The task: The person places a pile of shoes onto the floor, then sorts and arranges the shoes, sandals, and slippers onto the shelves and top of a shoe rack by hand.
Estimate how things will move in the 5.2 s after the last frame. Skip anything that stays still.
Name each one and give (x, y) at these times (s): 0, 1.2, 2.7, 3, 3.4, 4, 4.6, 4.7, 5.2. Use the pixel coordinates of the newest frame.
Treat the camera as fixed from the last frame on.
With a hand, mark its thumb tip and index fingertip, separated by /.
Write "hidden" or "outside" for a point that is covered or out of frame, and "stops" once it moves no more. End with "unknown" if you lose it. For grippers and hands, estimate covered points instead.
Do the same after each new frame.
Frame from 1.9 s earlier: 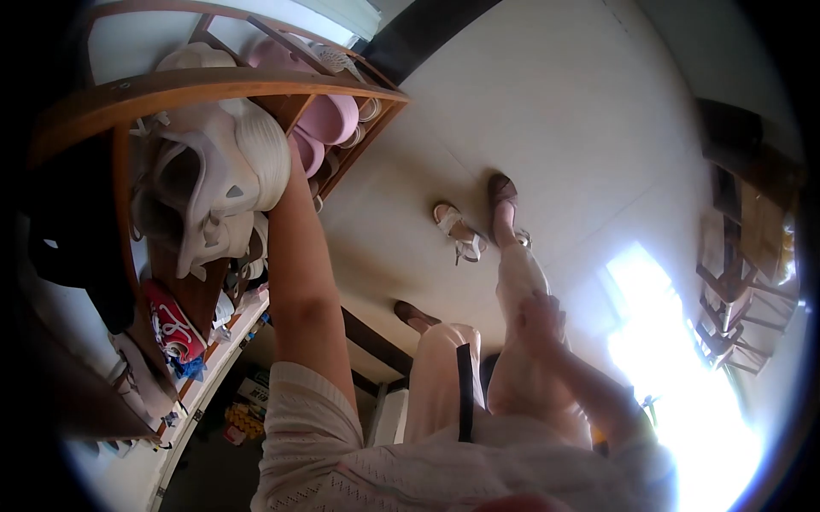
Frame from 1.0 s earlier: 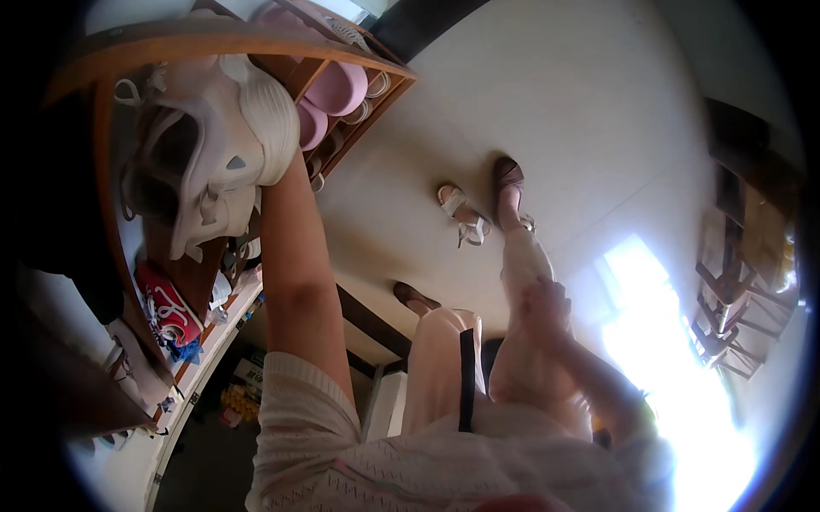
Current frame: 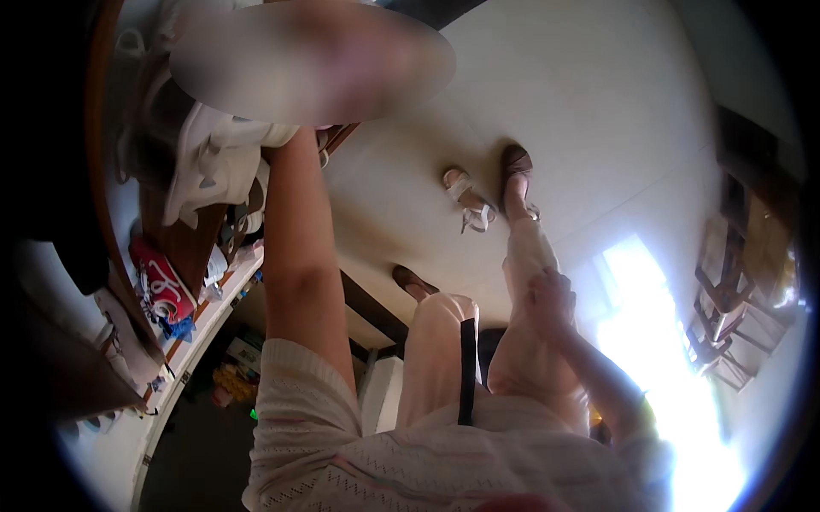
white ankle-strap sandal: (468, 198) (468, 198) (468, 198) (468, 198) (468, 198) (458, 209) (446, 211) stops
white ankle-strap sandal: (533, 212) (533, 212) (533, 212) (533, 212) (533, 212) (533, 212) (531, 236) (536, 236) (517, 249)
left hand: (283, 62)/(271, 60) (346, 278)/(347, 269) (391, 304)/(393, 297) (412, 304)/(414, 298) (415, 305)/(416, 299) (439, 293)/(441, 286) (459, 229)/(459, 225) (462, 230)/(463, 227) (464, 241)/(467, 236)
right hand: (535, 296)/(535, 286) (500, 311)/(504, 302) (505, 296)/(509, 287) (504, 286)/(512, 279) (482, 224)/(495, 219) (476, 221)/(478, 222) (505, 218)/(509, 206) (522, 224)/(519, 209) (514, 257)/(510, 248)

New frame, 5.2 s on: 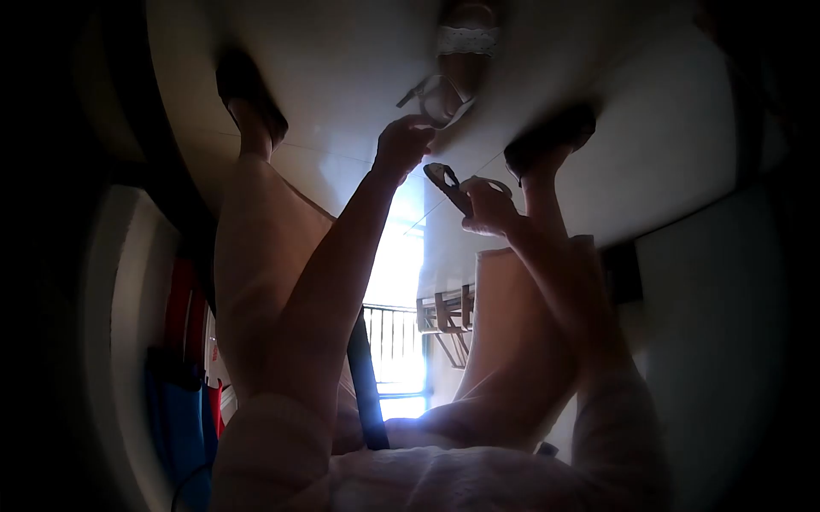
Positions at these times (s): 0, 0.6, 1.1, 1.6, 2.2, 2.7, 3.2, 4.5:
white ankle-strap sandal: (459, 64) (461, 53) (442, 52) (427, 51) (412, 36) (451, 6) hidden hidden
white ankle-strap sandal: (455, 189) (545, 68) (509, 81) (497, 66) (482, 54) (524, 52) (719, 34) hidden
left hand: (433, 134)/(432, 124) (471, 106)/(462, 98) (428, 94)/(420, 83) (466, 89)/(458, 92) (464, 72)/(446, 60) (456, 76)/(447, 78) (709, 11)/outside unknown
right hand: (468, 216)/(466, 194) (545, 127)/(565, 109) (449, 246)/(452, 218) (445, 268)/(446, 234) (445, 285)/(441, 264) (465, 302)/(456, 283) (535, 301)/(524, 284) (612, 303)/(606, 282)

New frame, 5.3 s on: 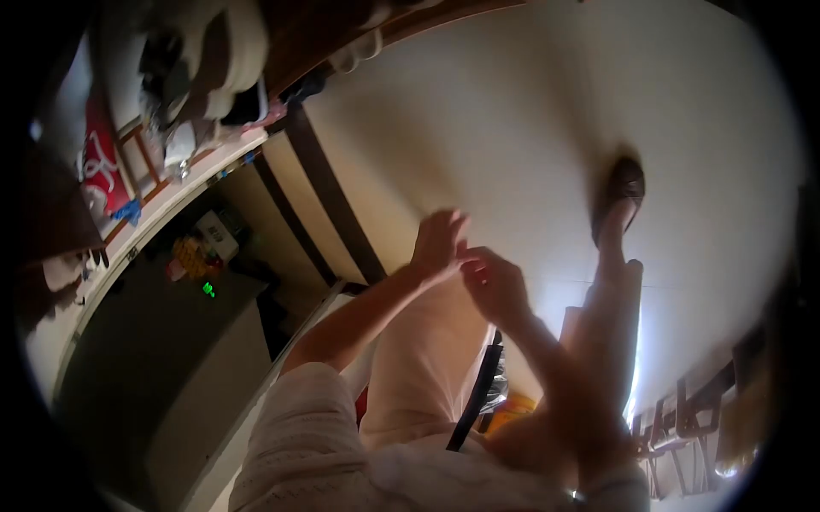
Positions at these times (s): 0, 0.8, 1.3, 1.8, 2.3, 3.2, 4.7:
left hand: (462, 240)/(466, 218) (377, 330)/(381, 327) (375, 386)/(386, 377) (395, 424)/(403, 413) (391, 433)/(399, 421) (343, 403)/(353, 389) unknown
right hand: (467, 266)/(466, 257) (478, 355)/(481, 345) (472, 467)/(482, 458) (566, 472)/(570, 463) (538, 491)/(542, 478) (497, 511)/(509, 500) unknown

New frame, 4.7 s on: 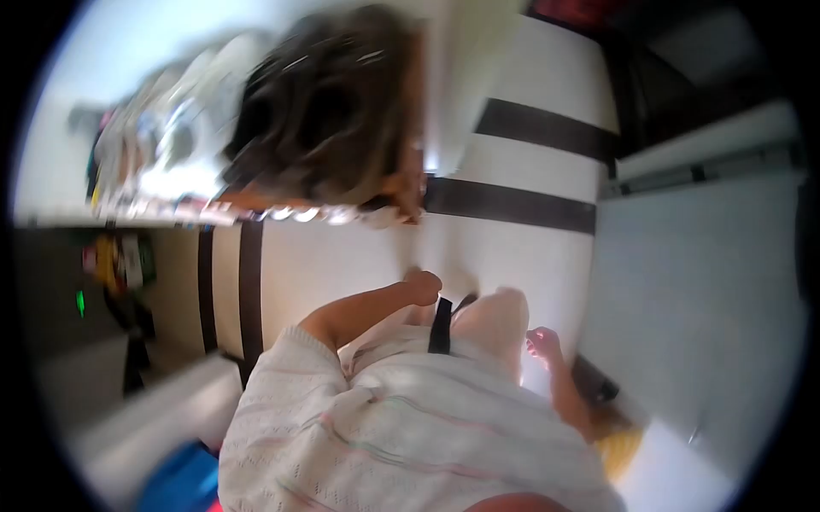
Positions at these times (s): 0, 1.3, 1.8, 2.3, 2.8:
gray mesh door curtain panel: hidden (707, 64) (731, 67) (735, 86) (729, 108)
gray mesh door curtain panel: hidden (625, 27) (625, 27) outside outside
left hand: (431, 297)/(433, 293) (601, 38)/(597, 39) (631, 23)/(628, 22) outside (670, 8)/(661, 5)
right hand: (527, 335)/(528, 341) (660, 152)/(662, 155) (685, 65)/(683, 68) (708, 75)/(709, 79) (724, 118)/(723, 121)

